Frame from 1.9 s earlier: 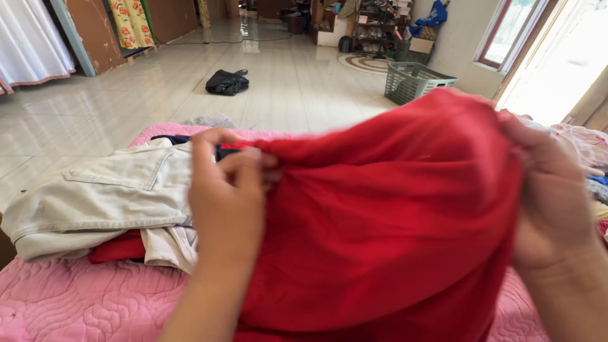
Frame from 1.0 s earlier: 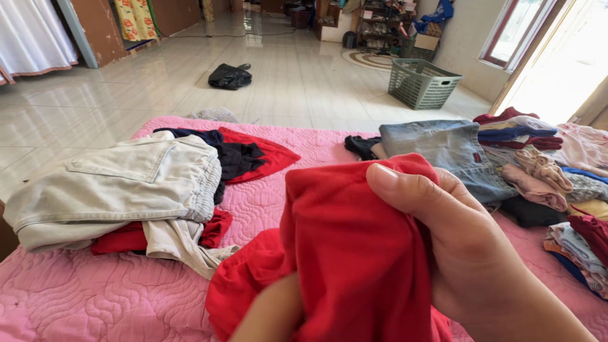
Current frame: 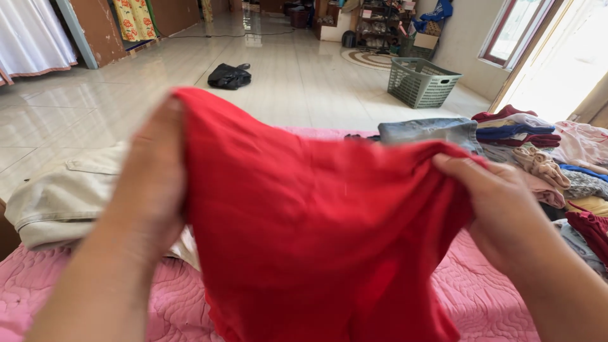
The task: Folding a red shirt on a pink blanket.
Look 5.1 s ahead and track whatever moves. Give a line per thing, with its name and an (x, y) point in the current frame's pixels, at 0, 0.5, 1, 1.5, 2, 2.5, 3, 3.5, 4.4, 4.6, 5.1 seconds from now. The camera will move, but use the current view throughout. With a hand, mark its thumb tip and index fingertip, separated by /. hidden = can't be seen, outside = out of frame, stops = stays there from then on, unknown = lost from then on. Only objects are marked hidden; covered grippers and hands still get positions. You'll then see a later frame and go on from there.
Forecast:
red shirt: (318, 228) (334, 249) (347, 262) (366, 248) (343, 254) (325, 239) (346, 271) (296, 251) (326, 231) (348, 251) (409, 163)
left hand: (166, 92)/(207, 104) (291, 166)/(272, 122) (260, 277)/(221, 279) (341, 265)/(331, 282) (309, 198)/(300, 190) (217, 162)/(230, 163) (350, 218)/(315, 163) (213, 135)/(218, 123) (230, 137)/(223, 136) (306, 180)/(308, 182) (313, 159)/(328, 163)
right hand: (448, 158)/(434, 165) (380, 203)/(380, 194) (434, 177)/(441, 172) (439, 167)/(438, 162) (405, 201)/(404, 186) (429, 190)/(413, 186) (385, 207)/(372, 150) (379, 300)/(389, 244) (445, 171)/(451, 176) (460, 127)/(428, 146) outside

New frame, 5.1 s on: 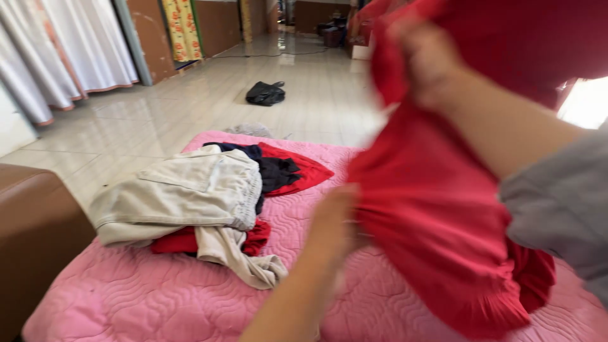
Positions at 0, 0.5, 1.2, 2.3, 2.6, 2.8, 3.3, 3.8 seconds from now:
red shirt: (447, 195) (336, 253) (311, 251) (316, 249) (313, 253) (314, 252) (308, 248) (331, 193)
left hand: (350, 187)/(364, 191) (273, 301)/(267, 302) (205, 281)/(213, 275) (253, 281)/(245, 282) (228, 267)/(233, 266) (230, 271)/(233, 269) (204, 289)/(209, 285) (114, 207)/(133, 195)
right hand: (408, 20)/(392, 23) (378, 325)/(378, 299) (440, 279)/(433, 282) (430, 275)/(426, 286) (445, 263)/(438, 267) outside/(428, 332) outside/(408, 330) (595, 186)/(593, 190)

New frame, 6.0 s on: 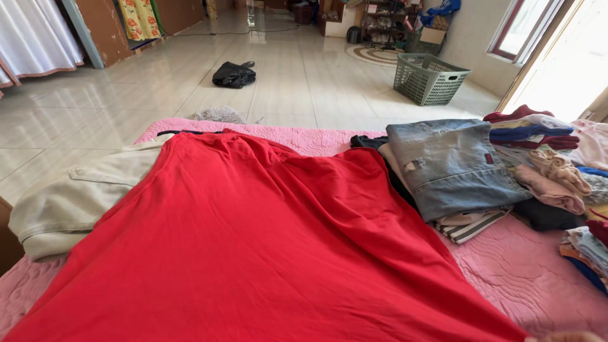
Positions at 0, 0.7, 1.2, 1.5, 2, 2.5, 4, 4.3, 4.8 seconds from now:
red shirt: (266, 242) (269, 212) (270, 214) (264, 212) (263, 216) (267, 211) (259, 222) stops
left hand: (62, 327)/(76, 315) (118, 235)/(115, 224) (130, 248)/(121, 241) (277, 263)/(284, 232) (329, 329)/(310, 270) (401, 283)/(395, 258) (392, 202)/(380, 193) (356, 248)/(346, 235) (343, 274)/(343, 262)
right hand: (559, 324)/(548, 321) (426, 236)/(422, 245) (442, 219)/(437, 219) (416, 238)/(440, 231) (426, 216)/(419, 219) (416, 280)/(409, 272) (446, 258)/(442, 269) (443, 276)/(433, 269) (460, 281)/(452, 282)

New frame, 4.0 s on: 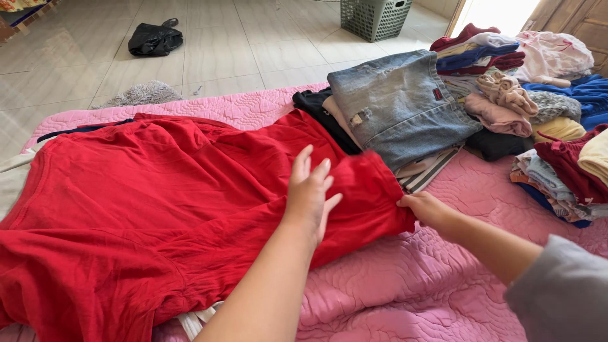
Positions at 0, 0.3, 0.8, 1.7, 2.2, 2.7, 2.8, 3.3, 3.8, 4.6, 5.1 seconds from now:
red shirt: (195, 214) (194, 213) (191, 214) (250, 231) (252, 243) (210, 257) (210, 258) (208, 237) (211, 248) (219, 232) (225, 246)
left hand: (327, 163)/(317, 152) (301, 221)/(292, 206) (294, 250)/(295, 236) (128, 304)/(131, 287) (77, 282)/(77, 286) outside outside outside (78, 319)/(99, 327) (100, 256)/(68, 238) outside
right hand: (402, 202)/(400, 214) (401, 221)/(391, 216) (417, 224)/(409, 226) (474, 219)/(496, 207) outside/(197, 340) outside/(196, 323) outside/(197, 304) (208, 251)/(209, 231) (205, 297)/(235, 284) (214, 242)/(209, 237) (291, 294)/(287, 270)

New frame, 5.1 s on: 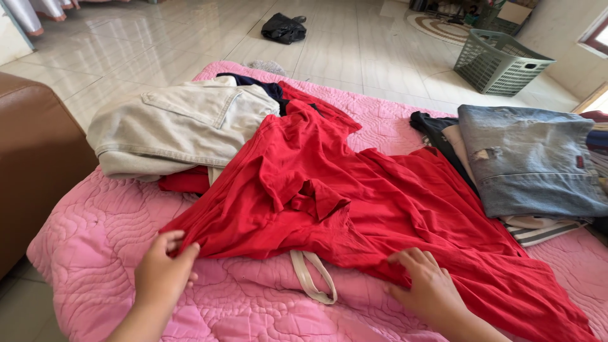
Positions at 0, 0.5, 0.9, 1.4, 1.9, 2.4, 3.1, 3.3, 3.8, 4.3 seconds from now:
red shirt: (351, 214) (346, 210) (351, 213) (353, 210) (361, 208) (363, 208) (362, 224) (368, 228) (352, 211) (363, 218)
left hand: (196, 244)/(182, 233) (155, 240)/(152, 233) (209, 238)/(194, 214) (353, 258)/(357, 243) (364, 248)/(356, 240) (337, 264)/(342, 248) (329, 301)/(330, 285) (331, 296)/(336, 282) (335, 232)/(337, 221) (354, 277)/(344, 264)
right hand: (389, 281)/(391, 259) (421, 288)/(420, 281) (409, 265)/(412, 265) (407, 280)/(408, 273) (422, 277)/(421, 268) (430, 283)/(432, 275) (442, 304)/(440, 288) (447, 325)/(441, 289) (521, 291)/(538, 279) (588, 275)/(582, 267)

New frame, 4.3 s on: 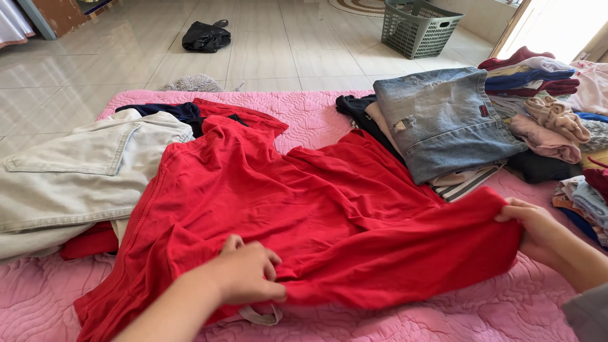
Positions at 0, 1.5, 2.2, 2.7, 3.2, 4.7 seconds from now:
red shirt: (285, 223) (290, 223) (229, 56) (250, 245) (263, 216) (247, 235)
left hand: (275, 293)/(265, 281) (153, 284)/(164, 285) outside outside/(57, 340) (87, 305)/(84, 284) (119, 271)/(150, 279)
right hand: (498, 213)/(493, 207) (473, 239)/(466, 239) (574, 101)/(548, 94) (493, 192)/(479, 195) (444, 226)/(447, 232) (181, 252)/(183, 237)

